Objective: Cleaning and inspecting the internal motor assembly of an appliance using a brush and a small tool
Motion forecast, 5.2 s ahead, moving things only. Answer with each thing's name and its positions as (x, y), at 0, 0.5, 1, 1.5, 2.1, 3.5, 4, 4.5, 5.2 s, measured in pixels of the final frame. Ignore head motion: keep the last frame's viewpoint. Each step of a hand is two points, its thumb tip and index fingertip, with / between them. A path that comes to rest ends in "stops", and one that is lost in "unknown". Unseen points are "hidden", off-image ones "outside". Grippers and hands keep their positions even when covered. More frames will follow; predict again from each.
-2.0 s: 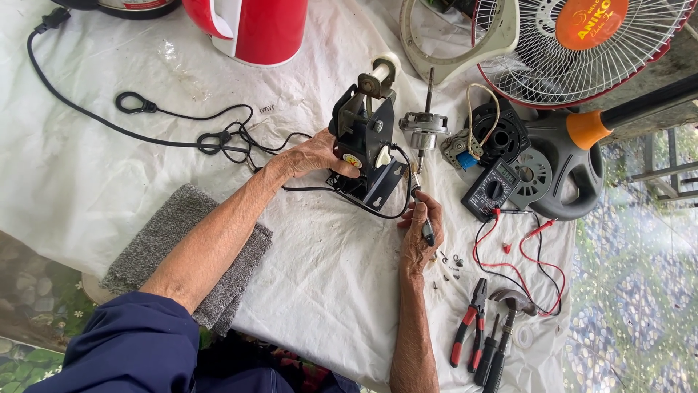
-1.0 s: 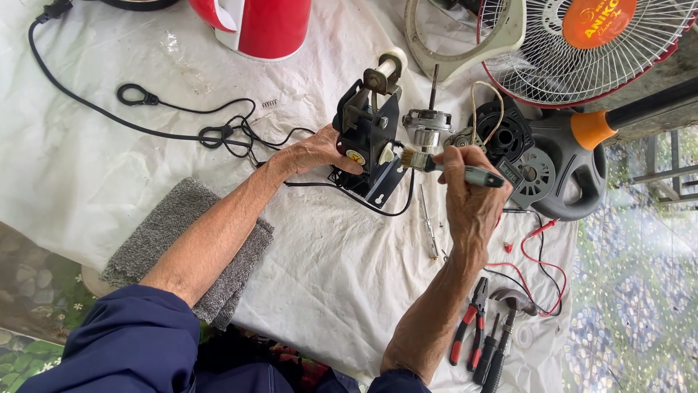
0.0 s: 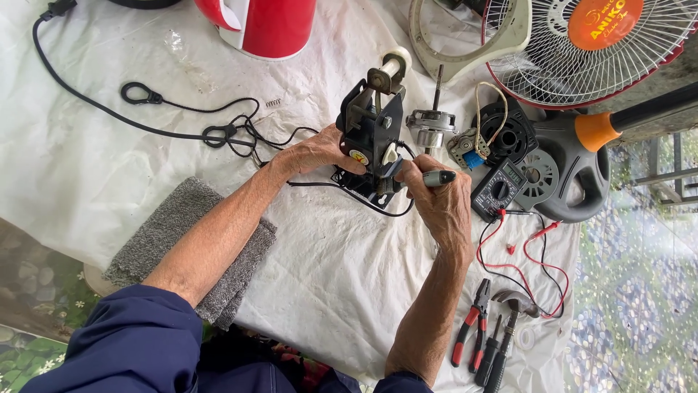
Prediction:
paintbrush with grey-green handle: (418, 179) (451, 168) (447, 181) (447, 160) (445, 141) (448, 149) (449, 175) (456, 171) (427, 210)
right hand: (405, 163)/(400, 182) (481, 146)/(451, 157) (448, 158)/(437, 174) (477, 158)/(452, 160) (457, 144)/(450, 135) (460, 129)/(443, 141) (461, 154)/(444, 169) (467, 154)/(450, 163) (440, 194)/(419, 202)

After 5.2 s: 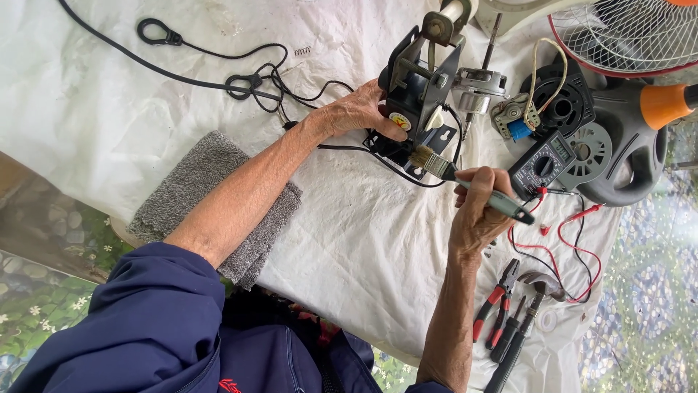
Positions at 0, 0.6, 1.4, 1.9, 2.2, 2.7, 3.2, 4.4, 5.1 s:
black metal fan mount assembly: (419, 93) (420, 95) (426, 104) (444, 121) (447, 125) stops
paintbrush with grey-green handle: (469, 183) (402, 196) (462, 199) (468, 197) (459, 199) (451, 201) (450, 202) (438, 201) (445, 198)
left hand: (400, 138)/(412, 85) (405, 139)/(414, 89) (408, 144)/(427, 87) (415, 158)/(437, 99) (418, 159)/(440, 100) (418, 133)/(433, 99) (416, 130)/(433, 105) (413, 141)/(433, 105) (418, 146)/(434, 99)
right hand: (488, 166)/(459, 174) (392, 188)/(389, 186) (479, 199)/(460, 196) (492, 195)/(465, 188) (485, 189)/(453, 194) (483, 188)/(444, 195) (480, 188)/(447, 201) (466, 185)/(430, 195) (477, 185)/(442, 188)

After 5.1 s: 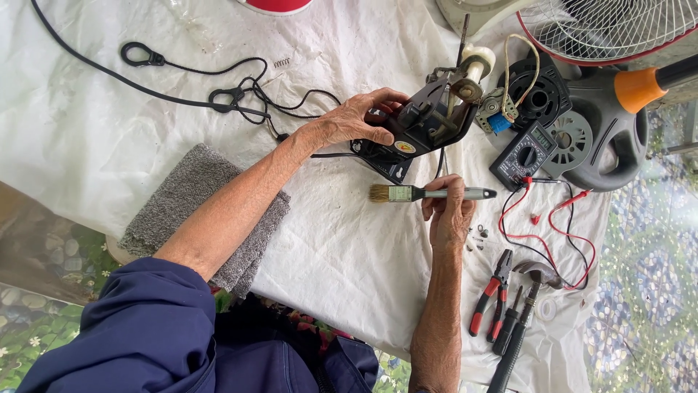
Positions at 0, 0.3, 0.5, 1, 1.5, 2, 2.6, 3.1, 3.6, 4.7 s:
black metal fan mount assembly: (429, 119) (428, 118) (429, 118) (427, 119) (426, 120) (420, 118) (423, 116) (405, 117) (428, 105) (427, 114)
paintbrush with grey-green handle: (432, 193) (462, 195) (449, 197) (446, 197) (546, 184) (516, 152) (507, 137) (443, 98) (494, 147) (536, 166)
left hand: (400, 144)/(412, 99) (399, 142)/(411, 98) (399, 143)/(412, 99) (398, 144)/(411, 99) (392, 141)/(409, 106) (387, 154)/(409, 102) (398, 158)/(402, 100) stops
right hand: (462, 178)/(429, 184) (499, 187)/(465, 188) (486, 179)/(450, 188) (484, 181)/(448, 187) (565, 192)/(560, 190) (516, 140)/(509, 141) (519, 135)/(505, 128) (424, 76)/(433, 83) (513, 124)/(488, 134) (556, 178)/(543, 164)

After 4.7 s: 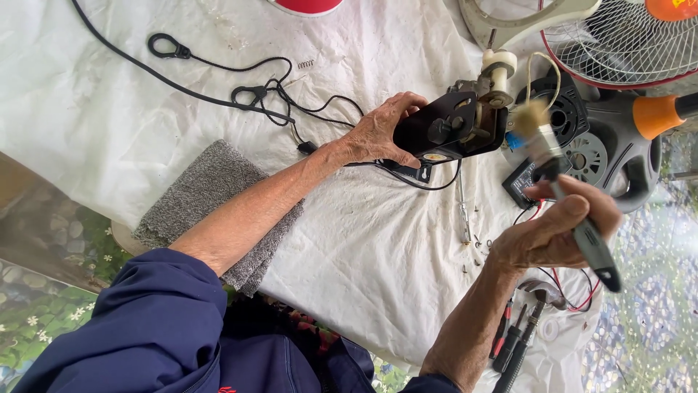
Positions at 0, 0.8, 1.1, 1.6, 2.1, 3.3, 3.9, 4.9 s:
paintbrush with grey-green handle: (563, 191) (589, 184) (676, 235) outside (472, 186) (460, 190) (460, 188) (471, 190)
right hand: (583, 205)/(569, 189) (594, 210)/(592, 192) outside/(677, 252) outside/(696, 254) (469, 170)/(471, 162) (457, 177)/(463, 169) (457, 175)/(463, 168) (466, 177)/(472, 170)

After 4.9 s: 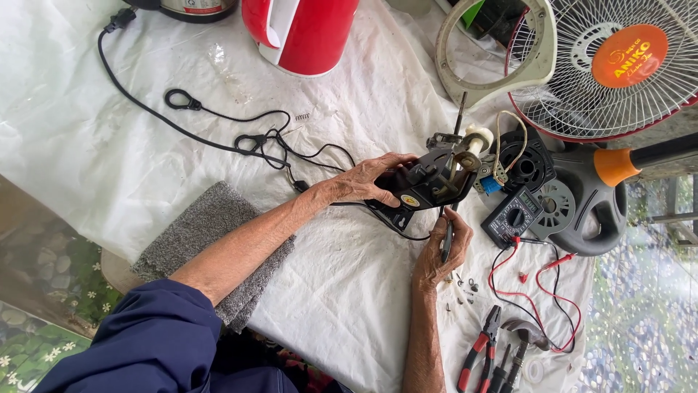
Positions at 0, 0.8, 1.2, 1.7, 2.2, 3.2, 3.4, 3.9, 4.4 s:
black metal fan mount assembly: (429, 181) (428, 182) (423, 189) (423, 188) (424, 188) (426, 187) (425, 185) (422, 169) (424, 168)
paintbrush with grey-green handle: (449, 229) (449, 229) (453, 236) (492, 239) (466, 239) (436, 237) (435, 235) (435, 225) (434, 224)
left hand: (401, 206)/(418, 156) (399, 213)/(419, 160) (400, 208)/(421, 170) (399, 209)/(419, 171) (402, 210)/(422, 171) (416, 225)/(419, 170) (415, 216)/(419, 171) (407, 201)/(412, 159) (401, 207)/(405, 167)
right hand: (445, 218)/(450, 211) (443, 217)/(447, 211) (452, 223)/(451, 210) (530, 256)/(502, 244) (473, 228)/(459, 223) (430, 221)/(434, 214) (428, 221)/(432, 213) stops

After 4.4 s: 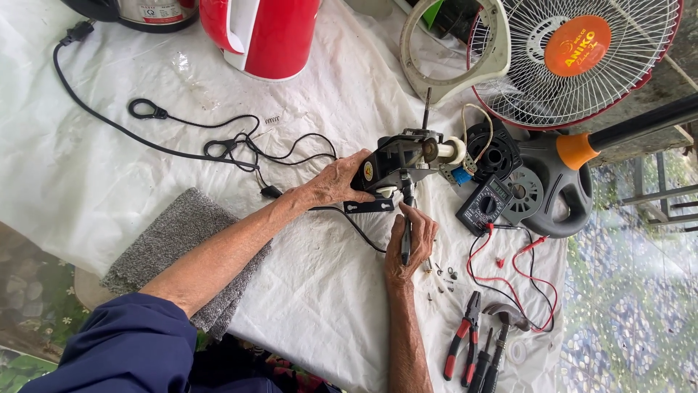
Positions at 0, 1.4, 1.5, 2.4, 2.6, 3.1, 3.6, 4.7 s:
paintbrush with grey-green handle: (407, 215) (406, 215) (406, 215) (405, 216) (405, 216) (406, 216) (413, 215) (435, 233)
right hand: (400, 215)/(400, 206) (399, 215)/(399, 207) (399, 214)/(399, 206) (398, 214)/(398, 207) (398, 214)/(398, 207) (399, 214)/(399, 206) (409, 216)/(409, 206) (450, 226)/(429, 226)

